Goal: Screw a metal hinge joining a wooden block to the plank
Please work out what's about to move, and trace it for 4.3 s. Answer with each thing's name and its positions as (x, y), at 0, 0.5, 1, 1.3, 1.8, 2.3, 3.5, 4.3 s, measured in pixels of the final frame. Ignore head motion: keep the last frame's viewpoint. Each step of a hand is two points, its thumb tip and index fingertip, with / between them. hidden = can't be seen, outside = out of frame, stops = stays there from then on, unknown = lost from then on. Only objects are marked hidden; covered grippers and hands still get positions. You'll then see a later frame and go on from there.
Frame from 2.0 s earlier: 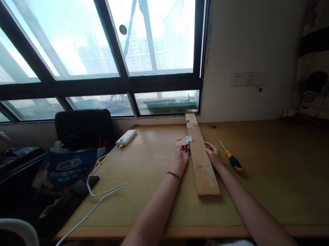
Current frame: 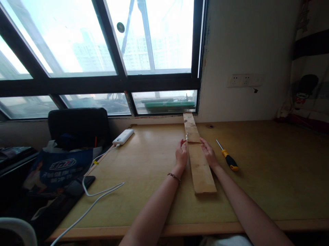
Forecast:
small wooden block with metal hinge: (194, 138) (194, 138) (194, 138) (194, 138) (195, 138) (190, 134) (178, 142) (180, 143)
left hand: (185, 144)/(185, 140) (184, 144)/(184, 141) (184, 145)/(185, 141) (184, 145)/(185, 141) (193, 149)/(196, 147) (189, 147)/(189, 137) (178, 145)/(175, 142) (180, 143)/(182, 146)
right hand: (203, 145)/(200, 139) (201, 145)/(198, 141) (204, 144)/(200, 141) (204, 144)/(201, 141) (204, 142)/(201, 139) (196, 142)/(196, 133) (202, 144)/(201, 144) (200, 147)/(200, 149)

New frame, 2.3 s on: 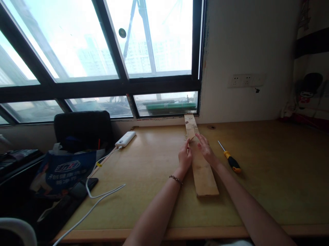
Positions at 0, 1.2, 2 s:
small wooden block with metal hinge: (191, 135) (180, 144) (181, 144)
left hand: (190, 148)/(190, 139) (180, 146)/(176, 144) (181, 145)/(183, 148)
right hand: (197, 144)/(197, 134) (203, 145)/(202, 145) (202, 148)/(201, 150)

